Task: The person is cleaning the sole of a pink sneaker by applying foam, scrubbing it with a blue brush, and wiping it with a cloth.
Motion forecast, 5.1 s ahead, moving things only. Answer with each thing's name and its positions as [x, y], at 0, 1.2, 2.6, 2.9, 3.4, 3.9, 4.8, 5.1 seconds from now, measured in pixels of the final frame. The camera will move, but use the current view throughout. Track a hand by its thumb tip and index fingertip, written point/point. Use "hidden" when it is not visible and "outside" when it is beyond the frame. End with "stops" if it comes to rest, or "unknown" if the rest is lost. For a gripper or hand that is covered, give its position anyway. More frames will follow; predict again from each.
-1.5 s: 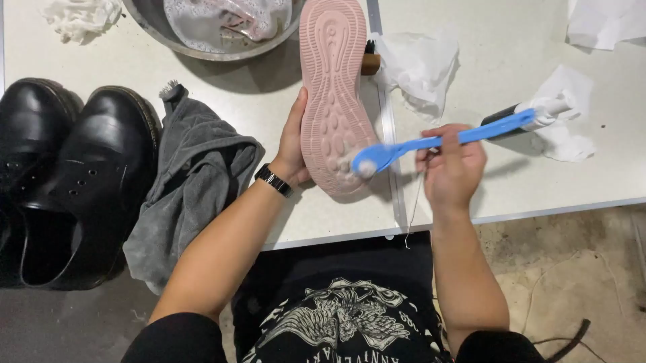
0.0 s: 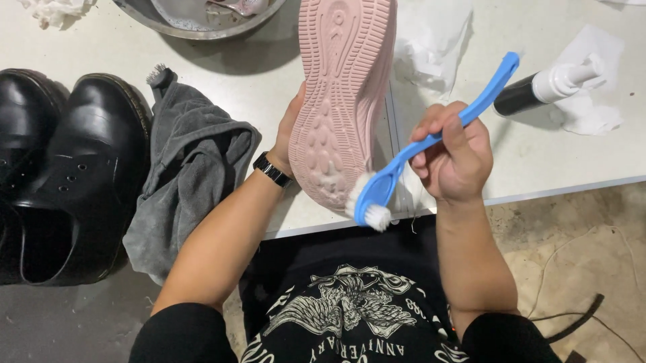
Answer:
pink sneaker: [341, 99] [336, 91] [335, 82] [331, 82] [331, 83] [327, 83] [317, 104] [317, 104]
blue long-handled brush: [434, 139] [456, 156] [423, 142] [424, 145] [422, 149] [424, 144] [446, 132] [474, 133]
left hand: [306, 76]/[352, 72] [311, 74]/[359, 73] [314, 78]/[348, 83] [308, 80]/[343, 82] [311, 79]/[344, 81] [310, 80]/[344, 79] [243, 122]/[252, 118] [255, 122]/[258, 105]
right hand: [455, 114]/[435, 132] [455, 144]/[446, 149] [418, 131]/[409, 139] [416, 134]/[405, 142] [420, 137]/[409, 144] [423, 131]/[413, 139] [449, 117]/[439, 128] [477, 118]/[464, 126]

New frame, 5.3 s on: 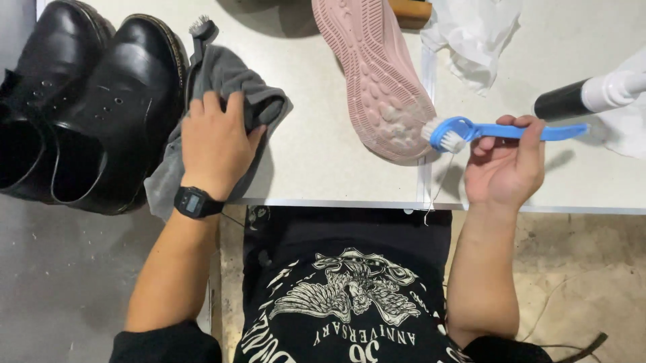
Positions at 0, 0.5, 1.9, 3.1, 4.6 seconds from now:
pink sneaker: [376, 63] [376, 63] [376, 63] [376, 63] [328, 120]
blue long-handled brush: [505, 131] [466, 111] [353, 143] [509, 80] [460, 99]
grey cloth: [217, 121] [332, 155] [304, 182] [254, 162] [254, 162]
left hand: [261, 128]/[237, 104] [337, 139]/[316, 95] [284, 170]/[284, 164] [310, 79]/[293, 44] [293, 156]/[324, 102]
right hand: [540, 123]/[519, 123] [507, 113]/[482, 108] [403, 118]/[379, 123] [552, 71]/[532, 75] [463, 85]/[452, 95]

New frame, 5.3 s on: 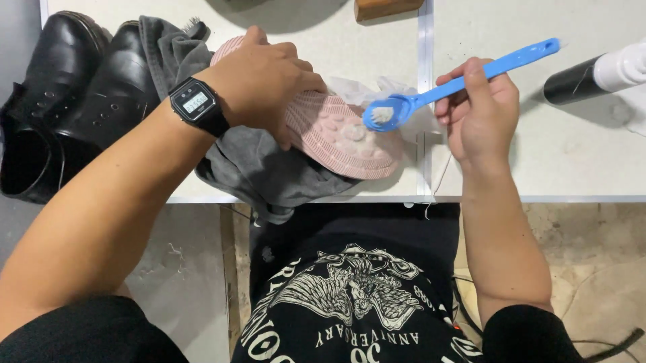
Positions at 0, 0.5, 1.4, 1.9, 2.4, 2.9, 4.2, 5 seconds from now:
pink sneaker: [305, 109] [305, 107] [312, 107] [328, 111] [331, 116] [329, 112] [312, 119] [301, 120]
blue long-handled brush: [461, 83] [491, 108] [490, 94] [490, 94] [490, 94] [490, 94] [527, 88] [409, 93]
white tissue: [389, 99] [389, 99] [389, 99] outside outside [542, 29] stops
white tissue: [632, 109] [632, 109] [632, 109] outside [626, 99] hidden hidden hidden
left hand: [287, 152]/[322, 92] [286, 152]/[345, 80] [290, 152]/[330, 94] [290, 152]/[330, 98] stops
right hand: [473, 58]/[457, 78] [501, 70]/[492, 92] [418, 140]/[385, 73] outside outside outside [516, 98]/[526, 113] [362, 126]/[360, 128]

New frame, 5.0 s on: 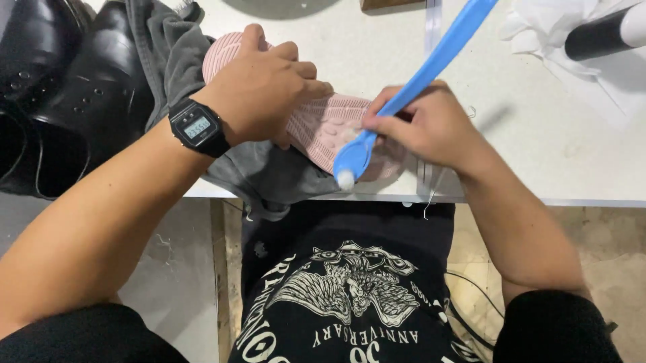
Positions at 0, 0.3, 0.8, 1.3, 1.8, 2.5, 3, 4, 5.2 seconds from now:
blue long-handled brush: [414, 89] [415, 74] [450, 81] [461, 92] [474, 89] [434, 46] [450, 49] [463, 48] [449, 46]
right hand: [363, 122]/[362, 123] [379, 95]/[378, 98] [408, 107]/[405, 108] [416, 116]/[414, 117] [425, 111]/[425, 113] [417, 42]/[418, 53] [415, 60]/[411, 70] [421, 70]/[424, 80] [412, 49]/[408, 64]

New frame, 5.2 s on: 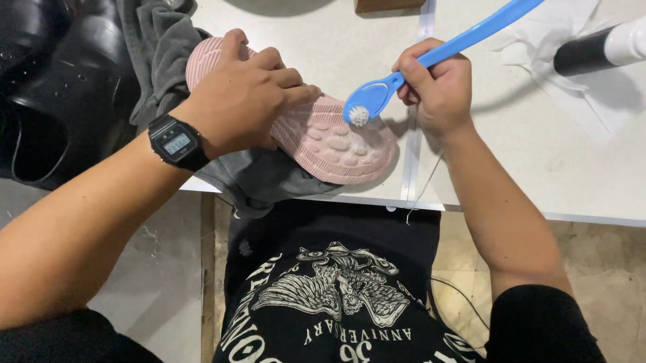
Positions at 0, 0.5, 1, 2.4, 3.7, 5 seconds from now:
blue long-handled brush: [439, 54] [441, 60] [437, 61] [474, 96] [409, 173] [530, 138]
left hand: [276, 130]/[315, 91] [275, 130]/[314, 93] [278, 125]/[318, 92] [278, 127]/[316, 93] [280, 141]/[319, 99] [279, 144]/[322, 91]
right hand: [402, 56]/[398, 70] [403, 63]/[402, 75] [408, 69]/[407, 81] [444, 87]/[434, 81] [416, 168]/[406, 181] [526, 142]/[534, 123]

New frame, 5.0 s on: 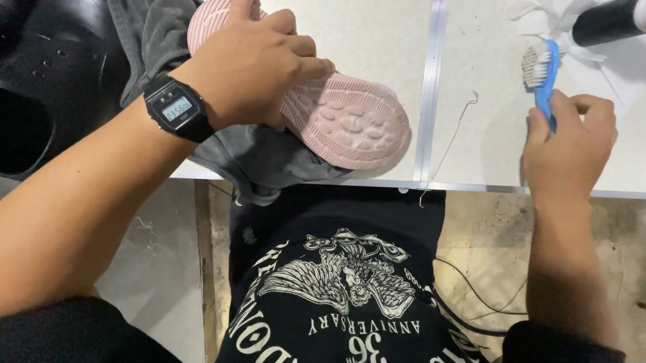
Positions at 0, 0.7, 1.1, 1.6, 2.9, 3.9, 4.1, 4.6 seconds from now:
pink sneaker: [300, 93] [307, 84] [310, 76] [306, 66] [303, 88] [310, 87] [314, 88] [315, 83]
blue long-handled brush: [548, 111] [567, 124] stops
grey cloth: [237, 149] [237, 149] [266, 176] [513, 182] [421, 129] [438, 131] [438, 146] [457, 140]
left hand: [284, 123]/[329, 63] [286, 122]/[328, 60] [307, 124]/[317, 65] [314, 121]/[324, 43] [301, 80]/[328, 60] [297, 88]/[333, 56] [304, 92]/[332, 56] [310, 110]/[340, 50]
right hand: [538, 116]/[548, 96] [302, 228]/[296, 204] [328, 231]/[321, 197] [549, 232]/[544, 185] [383, 48]/[408, 67] [374, 75]/[399, 68] [374, 116]/[390, 106] [427, 73]/[449, 68]

